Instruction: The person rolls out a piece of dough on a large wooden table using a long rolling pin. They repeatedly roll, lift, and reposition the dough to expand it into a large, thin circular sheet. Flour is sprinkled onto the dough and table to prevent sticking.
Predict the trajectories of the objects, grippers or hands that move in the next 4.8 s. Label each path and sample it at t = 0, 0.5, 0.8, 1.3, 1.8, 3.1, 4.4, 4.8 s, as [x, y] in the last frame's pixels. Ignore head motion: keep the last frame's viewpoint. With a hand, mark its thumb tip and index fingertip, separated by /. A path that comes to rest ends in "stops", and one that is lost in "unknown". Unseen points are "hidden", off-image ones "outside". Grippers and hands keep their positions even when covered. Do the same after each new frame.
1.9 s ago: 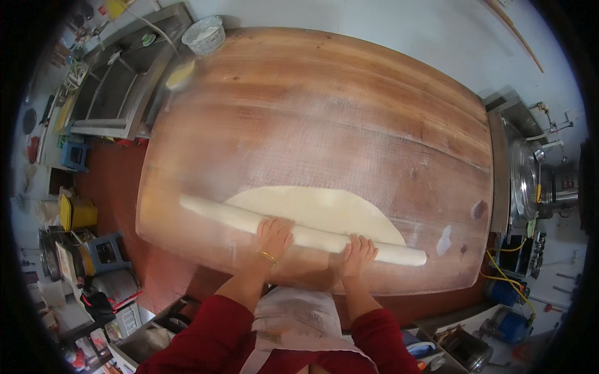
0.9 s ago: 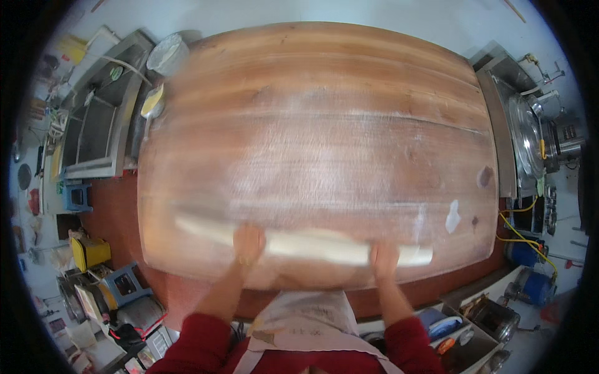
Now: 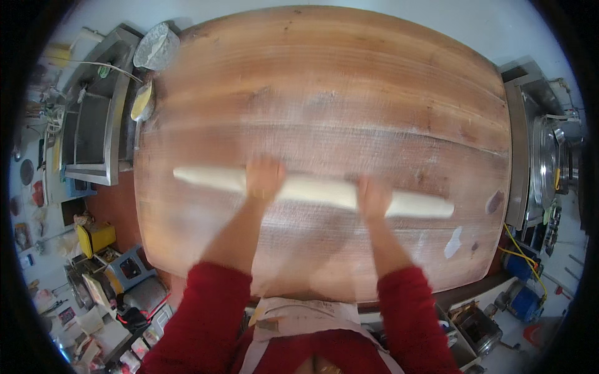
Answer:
large dough sheet: [316, 191] [316, 227] [317, 237] [326, 189] [335, 129] [341, 136] [354, 102] [377, 49]
shorter reddish-brown rolling pin: [316, 191] [315, 236] [311, 256] [324, 200] [335, 137] [345, 131] [362, 94] [386, 43]
left hand: [277, 169]/[275, 167] [257, 215]/[251, 217] [264, 235]/[263, 228] [259, 177]/[256, 170] [246, 112]/[239, 120] [261, 94]/[256, 97] [318, 43]/[313, 41] [326, 15]/[322, 9]
right hand: [362, 177]/[363, 179] [385, 242]/[389, 241] [381, 255]/[383, 253] [403, 205]/[405, 197] [433, 155]/[438, 158] [447, 140]/[447, 140] [457, 122]/[460, 122] [472, 83]/[470, 88]

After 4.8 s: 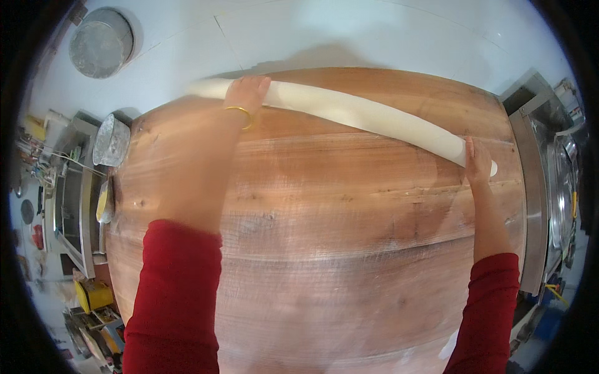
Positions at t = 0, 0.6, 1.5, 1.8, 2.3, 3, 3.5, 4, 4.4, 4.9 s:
large dough sheet: [351, 110] [357, 82] [310, 234] [299, 232] [299, 232] [299, 232] [299, 232] [299, 232] [299, 232] [300, 253]
shorter reddish-brown rolling pin: [351, 110] [356, 86] [282, 324] [276, 352] [283, 363] outside outside stops
long thin light wooden rolling pin: hidden hidden hidden hidden outside outside outside hidden [247, 211] [300, 330]
left hand: [266, 89]/[262, 81] [306, 60]/[296, 56] [257, 344]/[259, 330] [217, 357]/[220, 345] outside [193, 329]/[184, 318] [195, 340]/[184, 325] [200, 339]/[187, 327] [188, 332]/[190, 327] [268, 372]/[274, 368]
right hand: [469, 138]/[468, 143] [464, 106]/[467, 98] outside/[385, 362] outside outside unknown

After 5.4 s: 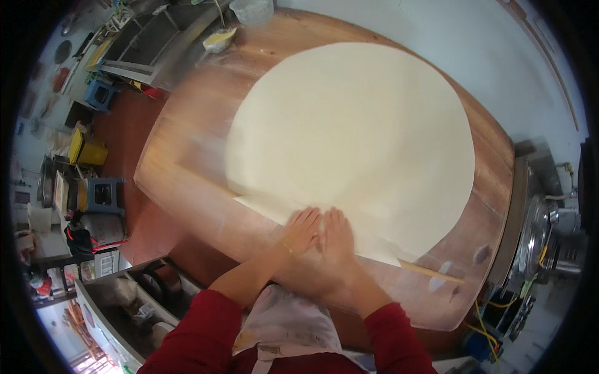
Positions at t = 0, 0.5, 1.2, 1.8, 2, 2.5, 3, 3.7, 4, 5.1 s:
long thin light wooden rolling pin: [318, 234] [307, 241] [306, 239] [316, 231] [308, 235] [303, 242] [313, 257] [321, 253] [311, 249] [298, 252]
left hand: [318, 235]/[321, 215] [303, 236]/[310, 216] [315, 225]/[318, 207] [294, 215]/[298, 197] [272, 203]/[280, 189] [259, 23]/[258, 18] [281, 28]/[280, 19] [277, 33]/[283, 31] [260, 20]/[265, 21] [356, 127]/[359, 130]
right hand: [322, 229]/[330, 212] [306, 235]/[319, 216] [317, 217]/[334, 200] [331, 239]/[345, 224] [324, 244]/[339, 227] [347, 238]/[363, 230] [354, 251]/[369, 249] [344, 244]/[364, 241] [342, 237]/[359, 229] [297, 275]/[308, 262]

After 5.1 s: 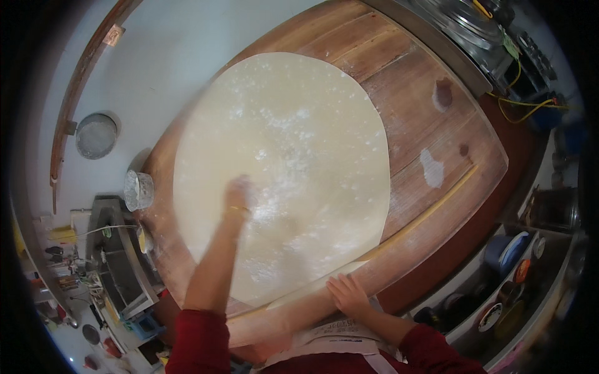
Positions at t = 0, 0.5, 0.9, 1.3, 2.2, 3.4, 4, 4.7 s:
large dough sheet: [279, 176] [280, 150] [259, 119] [303, 196] [303, 201] [326, 233] [288, 157] [327, 254]
long thin light wooden rolling pin: [328, 279] [292, 221] [259, 150] [317, 254] [286, 193] [312, 242] [271, 156] [315, 267]
left hand: [241, 186]/[246, 182] [265, 225]/[252, 212] [242, 173]/[226, 162] [297, 274]/[283, 260] [266, 195]/[263, 189] [279, 235]/[278, 231] [214, 177]/[213, 179] [287, 277]/[283, 273]
right hand: [335, 299]/[330, 285] [280, 213]/[272, 192] [294, 139]/[285, 118] [361, 244]/[352, 231] [287, 177]/[292, 172] [331, 209]/[333, 202] [331, 103]/[339, 104] [353, 253]/[356, 245]

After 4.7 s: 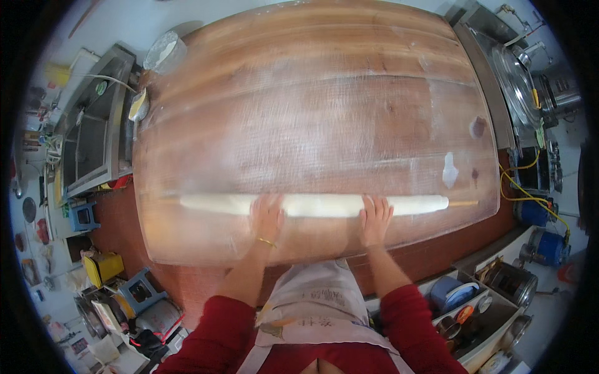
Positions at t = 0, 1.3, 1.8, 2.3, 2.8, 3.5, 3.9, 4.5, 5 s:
large dough sheet: [318, 205] [322, 228] [320, 176] [319, 110] [312, 219] [326, 90] [333, 51] [342, 30] [333, 60]
long thin light wooden rolling pin: [318, 205] [321, 230] [319, 169] [318, 102] [309, 220] [327, 76] [333, 45] [338, 29] [333, 84]
left hand: [281, 205]/[277, 200] [251, 209]/[249, 209] [242, 173]/[236, 169] [257, 92]/[252, 100] [262, 186]/[257, 183] [255, 42]/[253, 38] [275, 33]/[273, 29] [279, 29]/[281, 15] [300, 72]/[296, 70]
right hand: [364, 205]/[368, 201] [399, 207]/[401, 215] [404, 168]/[405, 163] [388, 85]/[391, 91] [395, 202]/[397, 200] [424, 56]/[424, 60] [413, 48]/[419, 50] [419, 62]/[422, 49] [403, 121]/[409, 101]

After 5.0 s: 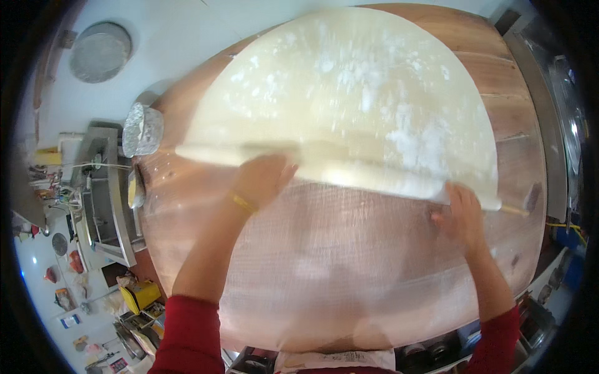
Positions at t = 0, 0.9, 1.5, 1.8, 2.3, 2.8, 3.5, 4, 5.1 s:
large dough sheet: [346, 112] [326, 210] [320, 205] [323, 208] [317, 220] [318, 207] [321, 218] [327, 201] [317, 78]
long thin light wooden rolling pin: [346, 174] [299, 313] [303, 232] [309, 262] [347, 283] [337, 310] [338, 334] [345, 323] [320, 106]
left hand: [296, 165]/[291, 154] [212, 297]/[212, 284] [336, 312]/[319, 303] [271, 305]/[253, 300] [306, 341]/[305, 332] [332, 312]/[318, 300] [336, 333]/[331, 315] [330, 316]/[324, 300] [276, 138]/[255, 116]
right hand: [441, 212]/[452, 181] [376, 356]/[379, 348] [444, 292]/[448, 291] [440, 287]/[446, 285] [443, 271]/[443, 261] [330, 300]/[323, 284] [330, 336]/[332, 314] [327, 316]/[334, 295] [374, 116]/[377, 87]

